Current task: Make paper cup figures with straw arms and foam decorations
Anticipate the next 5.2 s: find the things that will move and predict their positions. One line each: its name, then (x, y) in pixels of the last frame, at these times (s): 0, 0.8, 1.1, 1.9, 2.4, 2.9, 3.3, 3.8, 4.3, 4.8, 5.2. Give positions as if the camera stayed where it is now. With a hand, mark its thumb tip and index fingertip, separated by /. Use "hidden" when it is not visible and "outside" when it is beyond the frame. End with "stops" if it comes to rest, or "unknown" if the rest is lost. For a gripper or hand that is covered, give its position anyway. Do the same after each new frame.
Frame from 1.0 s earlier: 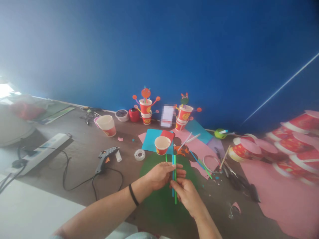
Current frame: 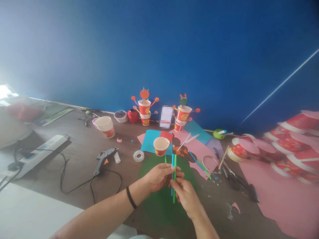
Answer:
pair of blue and green straws: (200, 165) (198, 163) (199, 162) (190, 169) (175, 179) (175, 175) (176, 176) (176, 177) (176, 177) hidden hidden
left hand: (175, 167)/(180, 170) (173, 167)/(174, 170) (174, 169)/(175, 171) (173, 168)/(174, 170) (175, 168)/(176, 171) (177, 171)/(177, 175) (177, 173)/(178, 177) (177, 174)/(179, 179) (179, 173)/(179, 179) (178, 175)/(180, 181) (178, 176)/(179, 181)
right hand: (171, 179)/(169, 188) (199, 166)/(200, 164) (195, 164)/(200, 164) (188, 168)/(189, 171) (173, 176)/(177, 180) (175, 167)/(176, 170) (176, 166)/(178, 169) (176, 167)/(177, 169) (175, 166)/(176, 168) (175, 166)/(175, 169) (175, 165)/(175, 171)

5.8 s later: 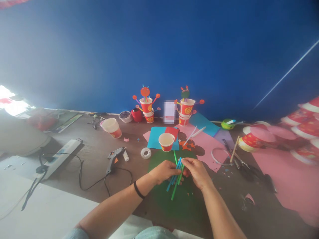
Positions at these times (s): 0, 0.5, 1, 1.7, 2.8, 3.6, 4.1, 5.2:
bunch of green and blue straws: (176, 177) (179, 176) (177, 176) (175, 178) (169, 187) (146, 194) (147, 196) (170, 172)
blue straw: hidden (167, 167) (172, 165) (170, 169) (169, 166) (172, 171) (189, 159) (189, 159)
green straw: (176, 158) (176, 158) (176, 158) (176, 158) (176, 158) (175, 160) (190, 152) (190, 152)
roll of clear tape: (146, 153) (146, 153) (146, 153) (146, 153) (146, 153) (146, 153) (145, 155) (184, 166)
left hand: (184, 172)/(185, 176) (175, 163)/(176, 168) (176, 169)/(180, 169) (181, 166)/(183, 174) (179, 172)/(179, 178) (155, 183)/(156, 192) (155, 186)/(158, 192) (172, 158)/(176, 161)
right hand: (182, 159)/(179, 163) (185, 157)/(182, 160) (183, 158)/(180, 161) (179, 163)/(177, 156) (176, 167)/(176, 172) (176, 171)/(172, 170) (144, 162)/(143, 160) (188, 170)/(184, 174)

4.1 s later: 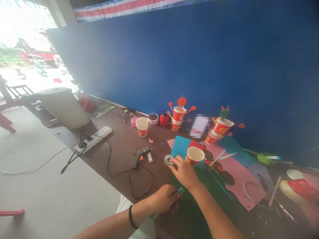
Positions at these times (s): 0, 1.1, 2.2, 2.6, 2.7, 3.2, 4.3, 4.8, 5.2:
bunch of green and blue straws: (168, 202) (201, 188) (201, 185) (196, 188) (196, 188) (193, 185) (200, 192) stops
roll of clear tape: (169, 160) (215, 187) (208, 190) (204, 187) (204, 186) (208, 188) (215, 192) stops
left hand: (179, 195)/(180, 203) (206, 174)/(208, 178) (207, 180)/(206, 184) (204, 174)/(203, 178) (204, 175)/(203, 179) (205, 178)/(200, 179) (216, 195)/(216, 197) (213, 193)/(215, 194) (213, 192)/(214, 193)
right hand: (171, 167)/(168, 164) (223, 193)/(217, 196) (214, 199)/(208, 192) (214, 196)/(208, 194) (214, 196)/(208, 194) (218, 194)/(214, 198) (224, 188)/(222, 196) (226, 189)/(223, 199) (225, 190)/(222, 200)

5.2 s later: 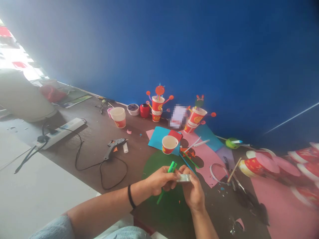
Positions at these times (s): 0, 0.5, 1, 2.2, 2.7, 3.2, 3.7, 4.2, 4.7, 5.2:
bunch of green and blue straws: (167, 180) (167, 180) (163, 175) (167, 173) (168, 174) (167, 171) (163, 165) (165, 168) (162, 164) (164, 166)
roll of clear tape: (183, 178) (183, 177) (178, 168) (174, 165) (173, 166) (172, 166) (172, 168) (172, 170) (170, 174) (171, 173)
left hand: (178, 177)/(180, 178) (180, 175)/(181, 176) (179, 172)/(174, 165) (172, 175)/(175, 171) (167, 177)/(174, 171) (169, 174)/(171, 171) (170, 173)/(170, 168) (169, 174)/(169, 170) (171, 176)/(170, 168) (172, 179)/(171, 169)
right hand: (189, 174)/(185, 183) (190, 174)/(185, 183) (178, 178)/(177, 171) (181, 174)/(180, 172) (179, 175)/(178, 175) (178, 176)/(177, 177) (176, 174)/(176, 168) (177, 175)/(175, 177) (178, 175)/(177, 176) (175, 178)/(175, 176)

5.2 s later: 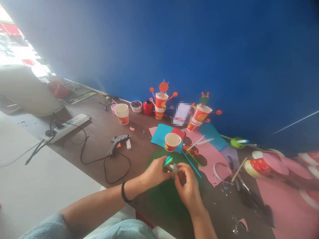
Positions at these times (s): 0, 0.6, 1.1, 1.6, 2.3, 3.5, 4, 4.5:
bunch of green and blue straws: (166, 163) (167, 163) (169, 166) (169, 168) (169, 170) (168, 168) stops
left hand: (174, 175)/(173, 166) (174, 176)/(173, 167) (173, 177)/(172, 171) (173, 178)/(170, 173) stops
right hand: (177, 175)/(177, 173) (178, 174)/(182, 161) (178, 177)/(175, 166) (178, 177)/(175, 168) (178, 176)/(176, 169) stops

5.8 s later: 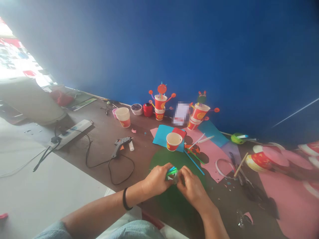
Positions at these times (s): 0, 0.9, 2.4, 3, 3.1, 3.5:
bunch of green and blue straws: (170, 172) (167, 167) (165, 164) (168, 166) (168, 165) (169, 163)
left hand: (172, 181)/(173, 175) (172, 178)/(173, 170) (173, 178)/(172, 169) (174, 179)/(174, 170) (174, 178)/(174, 170) (175, 176)/(174, 168)
right hand: (181, 178)/(179, 180) (178, 172)/(177, 175) (178, 172)/(177, 175) (179, 173)/(178, 177) stops

